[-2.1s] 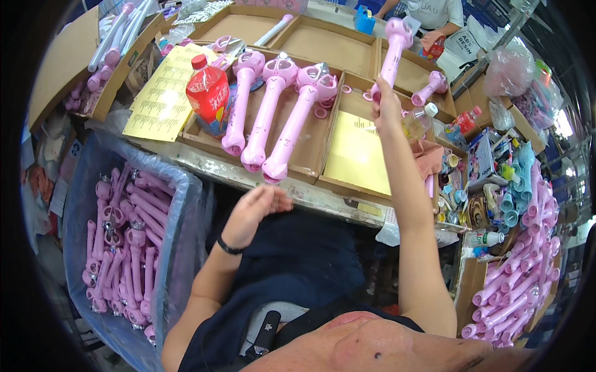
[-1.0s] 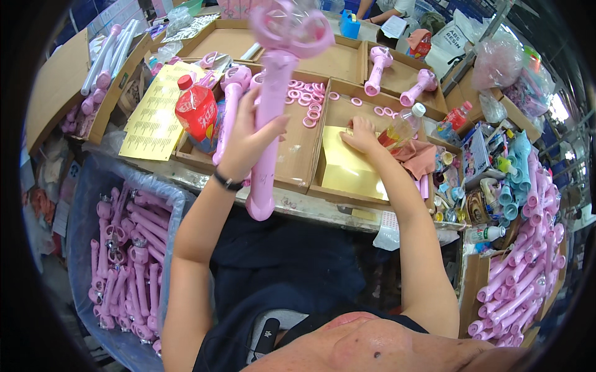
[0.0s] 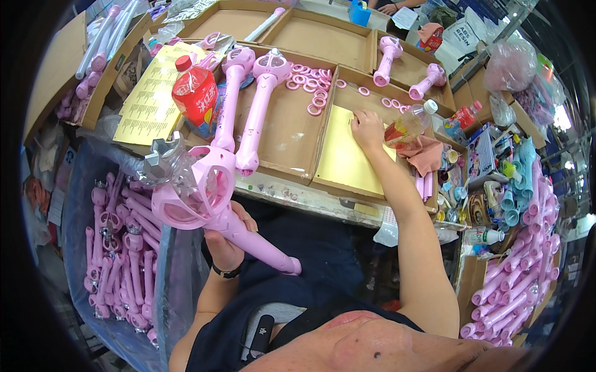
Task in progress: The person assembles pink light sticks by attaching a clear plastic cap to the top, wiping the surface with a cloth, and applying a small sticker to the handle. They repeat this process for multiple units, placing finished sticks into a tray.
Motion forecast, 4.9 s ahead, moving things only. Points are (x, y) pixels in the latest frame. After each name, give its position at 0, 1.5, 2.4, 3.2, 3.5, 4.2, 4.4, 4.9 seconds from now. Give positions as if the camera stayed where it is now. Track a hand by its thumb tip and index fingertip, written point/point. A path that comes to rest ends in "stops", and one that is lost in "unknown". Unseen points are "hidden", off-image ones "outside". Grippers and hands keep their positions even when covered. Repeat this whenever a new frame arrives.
pink light stick: (226, 221) (227, 205) (233, 205) (252, 132) (257, 133) (407, 69) stops
small clear text sticker: hidden (292, 186) (293, 192) (273, 185) (281, 182) hidden hidden hidden
left hand: (200, 239)/(233, 206) (201, 230)/(195, 190) (201, 232)/(197, 188) (248, 136)/(262, 120) (254, 147)/(287, 162) (226, 222)/(234, 221) (237, 205)/(241, 200) (272, 118)/(262, 88)
right hand: (355, 117)/(356, 112) (311, 183)/(315, 177) (300, 190)/(322, 172) (268, 229)/(274, 207) (282, 232)/(282, 212) (393, 64)/(397, 72) (387, 74)/(397, 80) (367, 125)/(369, 117)

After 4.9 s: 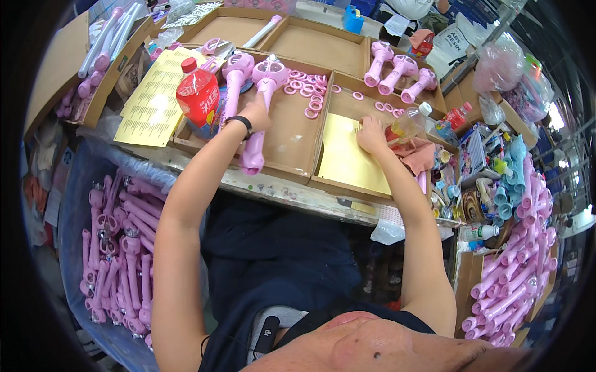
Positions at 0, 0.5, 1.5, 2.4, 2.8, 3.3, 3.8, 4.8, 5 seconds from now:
pink light stick: (261, 112) (223, 140) (222, 194) (220, 197) (214, 193) (247, 187) (246, 189) (236, 189) (222, 167)
yellow sticker sheet: (352, 156) (352, 154) (352, 158) (353, 158) (356, 155) (339, 150) stops
small clear text sticker: hidden hidden hidden hidden (373, 136) (330, 183) (298, 181) (290, 186) (291, 190)
left hand: (271, 122)/(261, 93) (234, 176)/(231, 132) (230, 207)/(234, 191) (229, 203)/(235, 194) (186, 196)/(221, 179) (201, 203)/(212, 167) unknown
right hand: (361, 129)/(363, 121) (360, 129)/(361, 119) (363, 132)/(359, 127) (366, 138)/(361, 125) (380, 144)/(383, 139) (347, 180)/(347, 175) (310, 182)/(315, 178) (325, 177)/(356, 154) (316, 208)/(322, 173)

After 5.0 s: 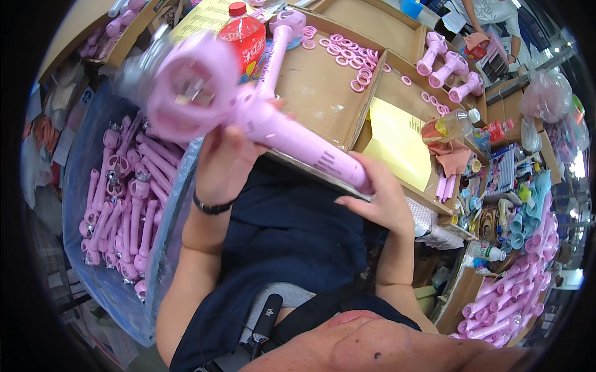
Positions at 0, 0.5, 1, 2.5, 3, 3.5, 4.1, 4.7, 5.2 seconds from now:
pink light stick: (261, 123) (333, 87) (324, 102) (472, 74) stops
pink light stick: (277, 53) (277, 53) (277, 53) (277, 53) (277, 53) (285, 41) (297, 36) (278, 160) (253, 173)
clear bottle of amber drink: (449, 127) (449, 127) (449, 127) (449, 127) (430, 95) (397, 82) stops
small clear text sticker: (330, 163) (332, 149) hidden hidden hidden hidden hidden hidden hidden
left hand: (225, 125)/(255, 88) (325, 112)/(309, 82) (314, 111)/(340, 144) (388, 174)/(393, 141) (382, 153)/(382, 144) (300, 81)/(295, 67) (285, 92)/(270, 52) (253, 155)/(259, 129) (182, 167)/(203, 119)
right hand: (347, 187)/(362, 151) (308, 181)/(325, 159) (314, 213)/(323, 185) (491, 125)/(484, 118) (413, 102)/(438, 92) (401, 117)/(413, 102) (403, 120)/(413, 112) (411, 121)/(413, 111) (427, 119)/(425, 119)

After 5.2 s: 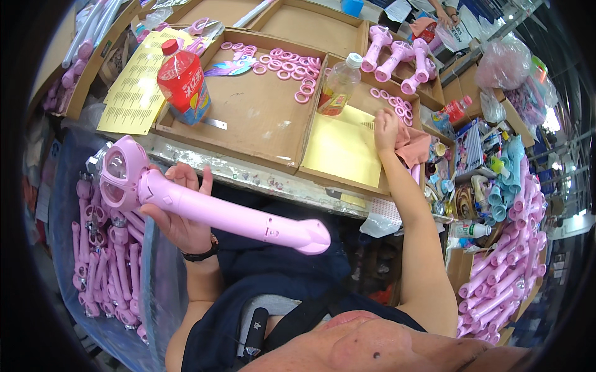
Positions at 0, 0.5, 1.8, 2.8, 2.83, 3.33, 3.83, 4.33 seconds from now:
pink light stick: (205, 208) (212, 184) (203, 199) (250, 126) (255, 127) (415, 41) (395, 42) (388, 43)
left hand: (144, 213)/(154, 164) (183, 201)/(171, 168) (203, 213)/(181, 176) (260, 150)/(290, 175) (264, 151)/(293, 174) (295, 166)/(290, 148) (299, 168)/(292, 151) (295, 164)/(292, 152)
right hand: (380, 115)/(379, 115) (421, 149)/(420, 142) (285, 181)/(309, 159) (275, 236)/(274, 221) (281, 234)/(280, 219) (406, 53)/(403, 62) (392, 48)/(389, 57) (321, 229)/(313, 223)

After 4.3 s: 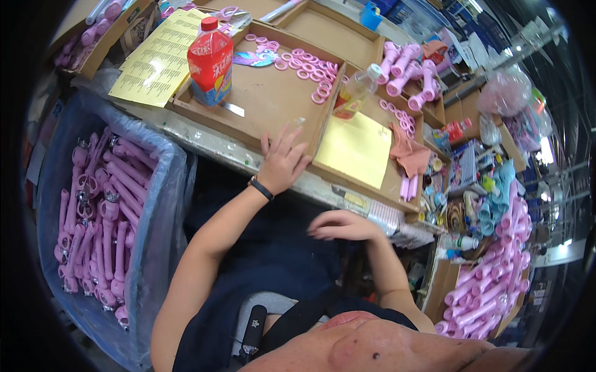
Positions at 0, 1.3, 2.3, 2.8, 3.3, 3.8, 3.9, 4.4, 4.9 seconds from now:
pink light stick: hidden hidden (90, 184) (78, 196) (282, 153) (277, 155) (276, 154) (284, 156) (266, 140)
salmon-colored cloth: (409, 153) (409, 153) (409, 153) (408, 141) (364, 131) (254, 131) (245, 143) (259, 166) (235, 202)
left hand: (305, 159)/(305, 147) (149, 243)/(147, 240) (109, 187)/(110, 183) (96, 265)/(80, 250) (279, 214)/(273, 197) (276, 226)/(260, 196) (274, 226)/(258, 195) (272, 240)/(266, 210) (207, 204)/(221, 186)
right hand: (323, 224)/(315, 218) (258, 225)/(258, 218) (334, 211)/(332, 204) (420, 141)/(425, 141) (369, 109)/(355, 108) (275, 118)/(267, 110) (283, 112)/(270, 104) (271, 165)/(266, 150) (235, 202)/(236, 185)

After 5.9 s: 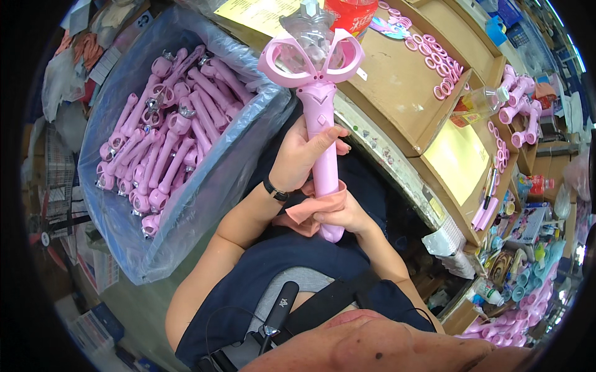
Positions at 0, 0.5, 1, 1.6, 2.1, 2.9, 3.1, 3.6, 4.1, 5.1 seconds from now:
pink light stick: (320, 126) (294, 132) (276, 126) (274, 127) (265, 118) (307, 188) (328, 168) (327, 178) (334, 172) (339, 156)
salmon-colored cloth: (314, 210) (318, 223) (323, 212) (337, 191) (372, 165) (355, 155) (394, 130) (409, 140) (399, 152) (379, 164)
left hand: (333, 127)/(333, 113) (230, 103)/(297, 78) (220, 96)/(266, 70) (261, 95)/(260, 78) (227, 87)/(279, 80) (346, 163)/(351, 122) (345, 171)/(344, 132) (330, 142)/(354, 151) (360, 181)/(347, 128) (350, 185)/(344, 130)
right hand: (316, 218)/(307, 188) (323, 236)/(304, 214) (344, 182)/(315, 184) (347, 178)/(318, 183) (396, 170)/(384, 150) (322, 150)/(325, 119) (345, 135)/(346, 114) (395, 140)/(399, 115) (396, 152)/(405, 117) (335, 183)/(335, 162)

